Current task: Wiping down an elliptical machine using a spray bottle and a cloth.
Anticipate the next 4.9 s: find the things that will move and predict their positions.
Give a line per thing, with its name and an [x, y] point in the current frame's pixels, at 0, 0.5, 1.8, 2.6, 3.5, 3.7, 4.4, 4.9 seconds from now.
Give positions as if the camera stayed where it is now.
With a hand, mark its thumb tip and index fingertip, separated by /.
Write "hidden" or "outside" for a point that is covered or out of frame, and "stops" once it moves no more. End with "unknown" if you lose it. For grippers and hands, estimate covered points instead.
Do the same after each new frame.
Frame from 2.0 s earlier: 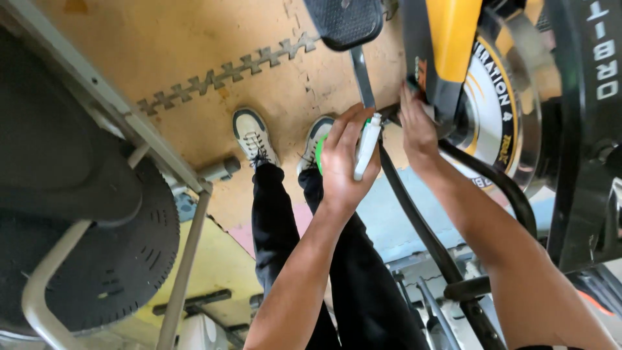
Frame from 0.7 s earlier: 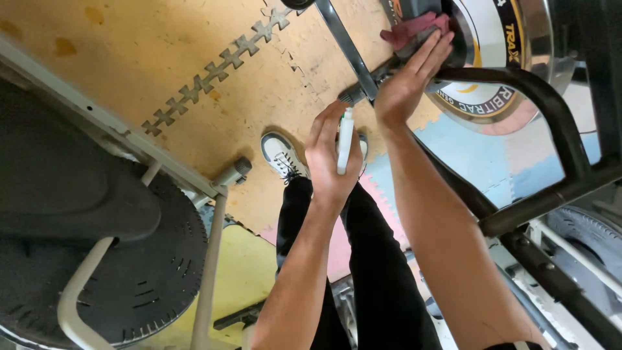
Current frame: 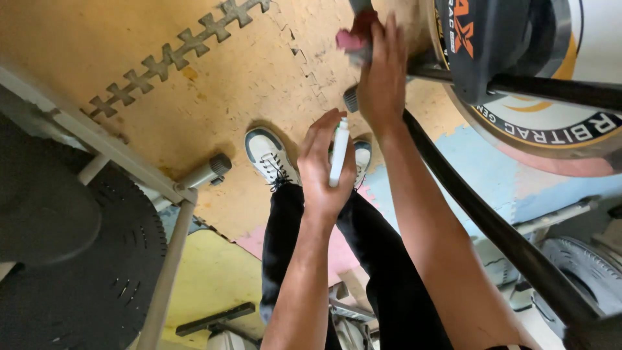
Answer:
green spray bottle with white trigger head: [338, 154] [339, 156] [336, 168] [340, 194] [343, 188] [341, 192] [353, 217] [350, 241]
maroon and grey cloth: [358, 37] [356, 17] hidden [356, 89] [382, 90] [365, 116] [421, 128] [461, 184]
left hand: [345, 142]/[341, 113] [345, 146]/[340, 113] [351, 167]/[347, 133] [371, 187]/[369, 155] [376, 190]/[372, 152] [372, 186]/[371, 156] [371, 206]/[371, 179] [389, 232]/[392, 202]
right hand: [371, 59]/[380, 20] [360, 37]/[383, 2] [379, 150]/[392, 126] [368, 112]/[357, 85] [382, 93]/[388, 90] [374, 122]/[378, 108] [387, 135]/[407, 106] [424, 187]/[439, 163]

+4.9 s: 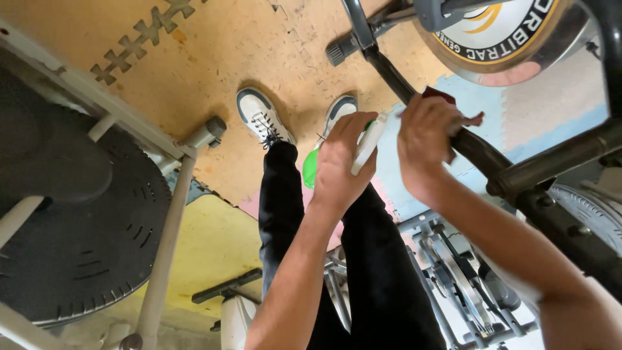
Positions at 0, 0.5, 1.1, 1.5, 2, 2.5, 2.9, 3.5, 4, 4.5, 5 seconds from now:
green spray bottle with white trigger head: [336, 158] [345, 182] [380, 254] [405, 307] [415, 329] [401, 285] [431, 327] [490, 332] outside hidden hidden
maroon and grey cloth: [447, 111] [428, 96] [458, 114] [424, 180] [592, 229] [555, 143] outside outside outside hidden hidden
left hand: [373, 148]/[374, 113] [384, 168]/[390, 135] [437, 248]/[454, 210] [479, 294]/[509, 266] [524, 322]/[552, 288] [512, 272]/[519, 227] [561, 309]/[588, 265] [607, 304]/outside outside unknown
right hand: [412, 119]/[426, 92] [407, 92]/[411, 68] [425, 121]/[429, 98] [450, 203]/[429, 174] [611, 236]/[595, 193] [527, 168]/[556, 114] outside outside outside unknown

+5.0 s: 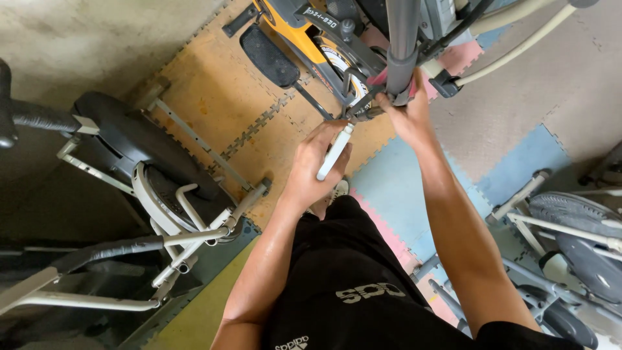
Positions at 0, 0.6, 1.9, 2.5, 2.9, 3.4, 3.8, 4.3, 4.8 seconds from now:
green spray bottle with white trigger head: [330, 156] [384, 130] [396, 144] [331, 127] [283, 95] [245, 21] outside outside [359, 33]
maroon and grey cloth: [394, 87] [410, 88] [414, 108] [357, 105] [323, 69] outside outside outside [451, 28]
black and yellow elliptical machine: [316, 39] [316, 39] [316, 39] [316, 39] [316, 39] [316, 39] [316, 39] [316, 39] [436, 32]
left hand: [345, 148]/[346, 128] [393, 123]/[396, 101] [408, 135]/[406, 114] [338, 114]/[334, 94] [289, 87]/[284, 69] [258, 16]/outside outside outside [371, 18]/[374, 2]
right hand: [378, 95]/[393, 69] [397, 90]/[406, 63] [399, 115]/[413, 81] [357, 107]/[354, 97] [321, 75]/[321, 62] outside [321, 2]/outside outside [451, 22]/[454, 24]

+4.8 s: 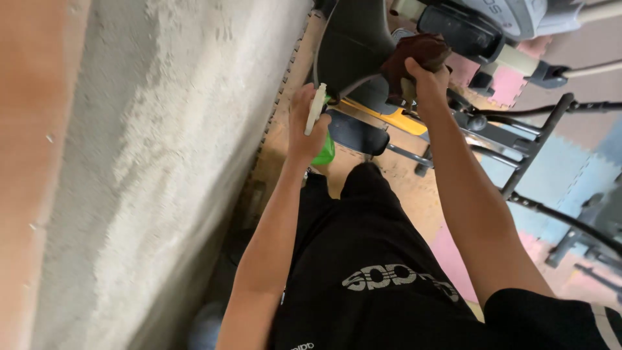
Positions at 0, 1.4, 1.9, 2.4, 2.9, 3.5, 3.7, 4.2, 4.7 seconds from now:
green spray bottle with white trigger head: [321, 134] [342, 148] [350, 152] [351, 163] [433, 193] [496, 222] [502, 224] [480, 217] [445, 194]
maroon and grey cloth: [414, 60] [407, 87] [403, 79] [409, 96] [478, 157] [522, 213] [528, 219] [530, 226] [496, 188]
black and yellow elliptical machine: [403, 105] [408, 127] [420, 120] [424, 129] [422, 97] stops
left hand: [326, 116]/[320, 95] [349, 112]/[344, 106] [350, 118]/[348, 122] [355, 138]/[351, 131] [441, 182]/[452, 157] [525, 212]/[528, 194] [536, 217]/[537, 200] [521, 216]/[518, 200] [486, 175]/[482, 156]
right hand: [413, 58]/[416, 52] [411, 83]/[413, 86] [406, 77]/[410, 75] [415, 98]/[420, 91] [478, 168]/[478, 159] [525, 223]/[523, 214] [528, 229]/[525, 223] [536, 237]/[532, 230] [496, 197]/[496, 195]

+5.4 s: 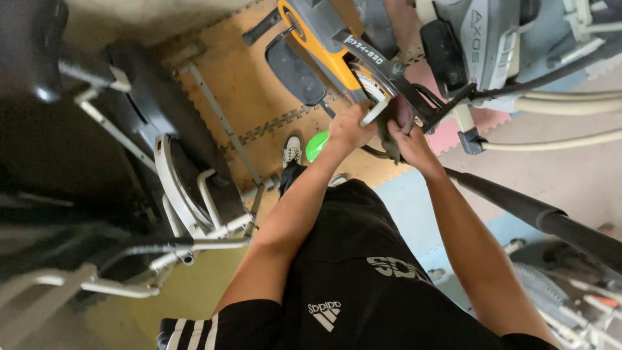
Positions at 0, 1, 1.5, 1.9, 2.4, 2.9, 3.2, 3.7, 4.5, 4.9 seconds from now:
green spray bottle with white trigger head: [332, 138] [312, 304] outside outside outside [582, 273] [560, 255] [493, 208] [416, 196] [416, 191]
maroon and grey cloth: [397, 124] [388, 166] [444, 189] [461, 174] [467, 173] [466, 171] [475, 174] [454, 170] [419, 169] [410, 167]
white and chrome flywheel: [371, 87] [371, 87] [371, 87] [371, 87] [371, 87] [371, 87] [371, 87] [371, 87] [371, 87] [384, 117]
left hand: [373, 125]/[370, 104] [358, 182]/[355, 161] [400, 221]/[410, 198] [446, 222]/[445, 201] [450, 217]/[444, 202] [454, 205]/[444, 199] [449, 199]/[441, 197] [438, 188]/[425, 182] [410, 203]/[404, 200] [412, 188]/[400, 183]
right hand: [388, 128]/[389, 128] [392, 159]/[387, 150] [446, 194]/[439, 177] [463, 174]/[458, 166] [472, 178]/[467, 167] [472, 172]/[470, 171] [479, 176]/[470, 168] [456, 175]/[454, 168] [419, 180]/[419, 165] [415, 171]/[410, 159]

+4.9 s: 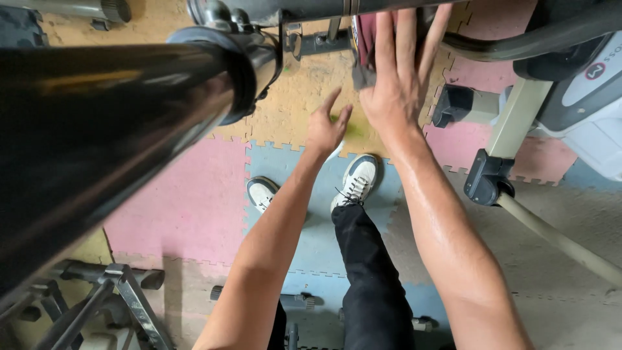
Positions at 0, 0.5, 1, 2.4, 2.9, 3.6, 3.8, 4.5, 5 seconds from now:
maroon and grey cloth: [373, 47] [379, 53] [383, 58] [383, 50] [382, 19] [371, 51] [392, 16] [365, 29] outside
white and chrome flywheel: outside [368, 48] [392, 34] [375, 21] [405, 9] [389, 8] [411, 7] [396, 12] [409, 7]
left hand: [351, 108]/[338, 87] [362, 74]/[365, 38] [326, 43]/[334, 16] [363, 31]/[355, 9] outside [358, 30]/[365, 17] outside [356, 10]/[375, 18] outside
right hand: [376, 69]/[385, 17] [370, 2]/[373, 11] [384, 48]/[359, 32] outside/[414, 4] [381, 50]/[395, 38] [406, 4]/[411, 10] [405, 33]/[404, 30] [379, 72]/[381, 63] [380, 69]/[381, 59]

